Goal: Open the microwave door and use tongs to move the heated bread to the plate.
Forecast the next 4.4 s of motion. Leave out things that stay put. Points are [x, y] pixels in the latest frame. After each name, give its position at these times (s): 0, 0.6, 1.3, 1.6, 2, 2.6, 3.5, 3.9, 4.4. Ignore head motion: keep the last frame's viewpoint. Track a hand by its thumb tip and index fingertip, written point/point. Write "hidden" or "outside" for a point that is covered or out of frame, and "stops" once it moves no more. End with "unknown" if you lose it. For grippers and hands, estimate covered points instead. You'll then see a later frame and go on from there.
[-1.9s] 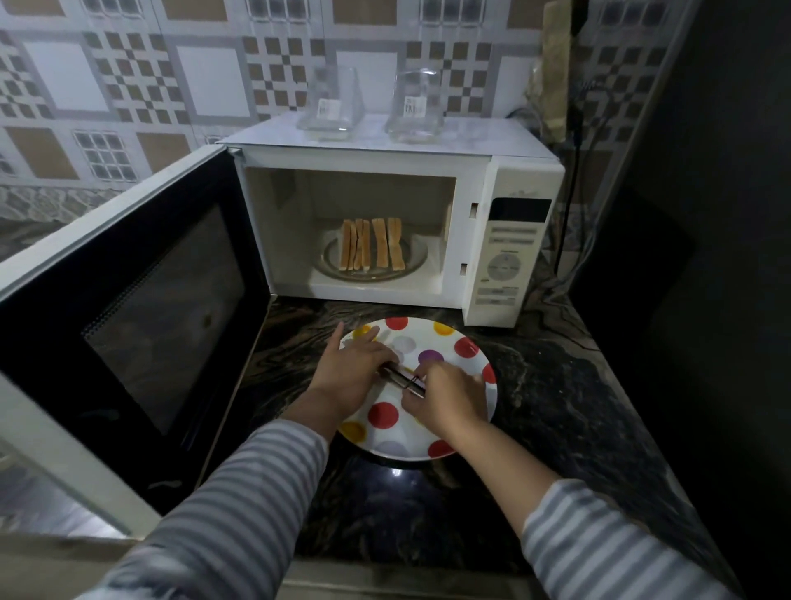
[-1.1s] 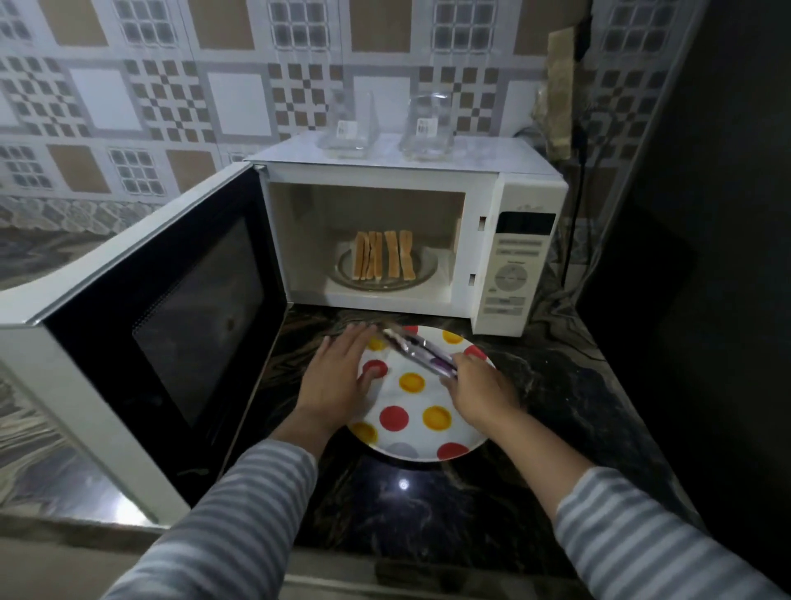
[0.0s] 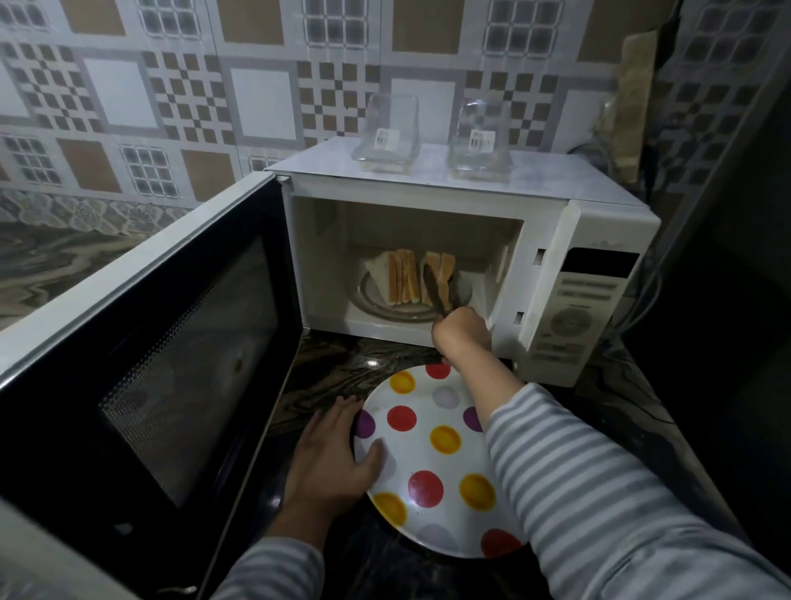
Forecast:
metal tongs: [440, 297] [472, 329] [535, 466] [549, 440] [429, 299] [404, 288] [461, 391] [480, 469] [516, 533]
triangular bread sandwich: [439, 277] [458, 298] [499, 415] [504, 424] stops
triangular bread sandwich: [398, 277] [398, 277] [398, 277] [398, 277] [398, 277] [393, 275] [438, 378] [459, 452] [475, 494]
right hand: [443, 319]/[453, 324] [482, 357]/[491, 363] [559, 516]/[570, 489] [559, 495]/[568, 464] [432, 323]/[457, 334] [410, 302]/[420, 314] [470, 425]/[473, 432] [493, 513]/[511, 471] outside/[544, 568]

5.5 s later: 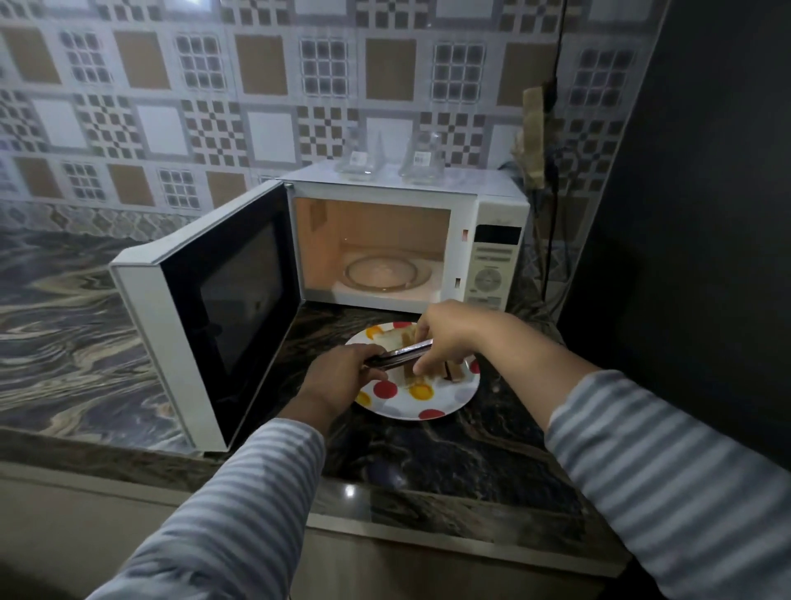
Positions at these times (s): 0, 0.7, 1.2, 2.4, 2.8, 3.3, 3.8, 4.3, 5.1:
metal tongs: [400, 355] [407, 346] [398, 350] [366, 393] [362, 392] [328, 514] outside outside [47, 367]
white polka-dot plate: [412, 371] [412, 371] [412, 371] [412, 371] [400, 384] [387, 485] outside [46, 561] [146, 361]
triangular bread sandwich: [447, 366] [447, 366] [447, 366] [447, 366] [442, 369] [443, 458] [312, 599] [52, 556] [135, 338]
triangular bread sandwich: [403, 345] [403, 345] [403, 345] [403, 345] [392, 357] [382, 481] outside [1, 547] [144, 341]
left hand: [385, 374]/[389, 352] [382, 357]/[383, 337] [381, 356]/[387, 333] [345, 371]/[344, 352] [344, 373]/[337, 353] [301, 510]/[282, 462] outside outside [25, 355]/[31, 327]
right hand: [413, 373]/[423, 351] [433, 356]/[436, 337] [406, 361]/[417, 346] [463, 375]/[468, 359] [459, 383]/[462, 371] [471, 507]/[477, 453] outside/[357, 571] outside/[116, 530] [141, 366]/[171, 338]

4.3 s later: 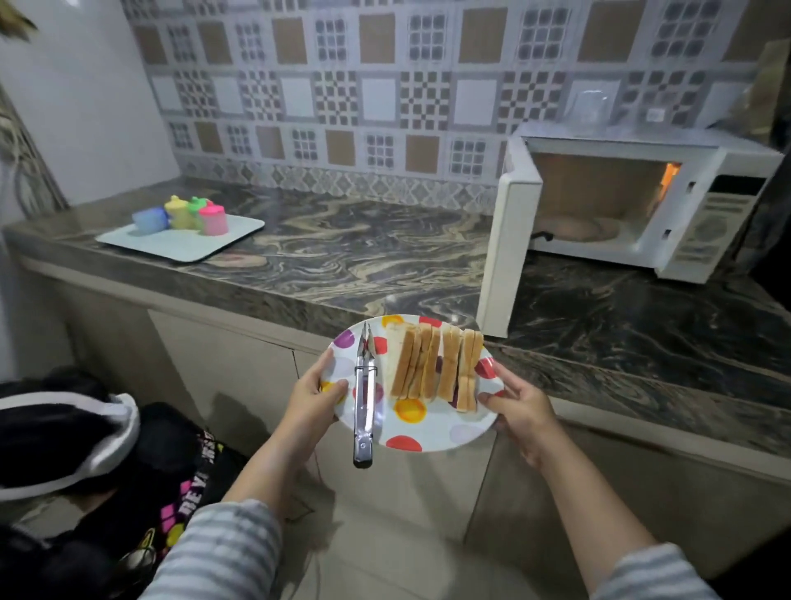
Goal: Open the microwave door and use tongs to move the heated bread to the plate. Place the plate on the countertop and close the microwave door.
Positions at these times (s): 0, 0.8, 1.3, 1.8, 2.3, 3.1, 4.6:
metal tongs: [365, 395] [352, 273] [359, 268] [359, 268] [359, 268] [359, 268] hidden
white polka-dot plate: [412, 382] [388, 277] [401, 289] [400, 281] stops
triangular bread sandwich: [459, 365] [413, 256] [414, 261] [414, 261] [414, 261] [414, 261] hidden
triangular bread sandwich: [414, 360] [392, 265] [402, 274] stops
white microwave door with dark window: [513, 229] [513, 229] [513, 229] [513, 229] [513, 229] [483, 215] [576, 203]
left hand: [346, 384]/[344, 346] [341, 262]/[335, 245] [352, 266]/[350, 252] [349, 266]/[351, 253] [345, 257]/[346, 247] [473, 259]/[458, 203] [705, 215]/[680, 147]
right hand: [477, 399]/[484, 361] [423, 276]/[434, 259] [431, 277]/[444, 269] [436, 278]/[442, 272] [424, 279]/[439, 268] [475, 210]/[491, 160] [697, 199]/[717, 147]

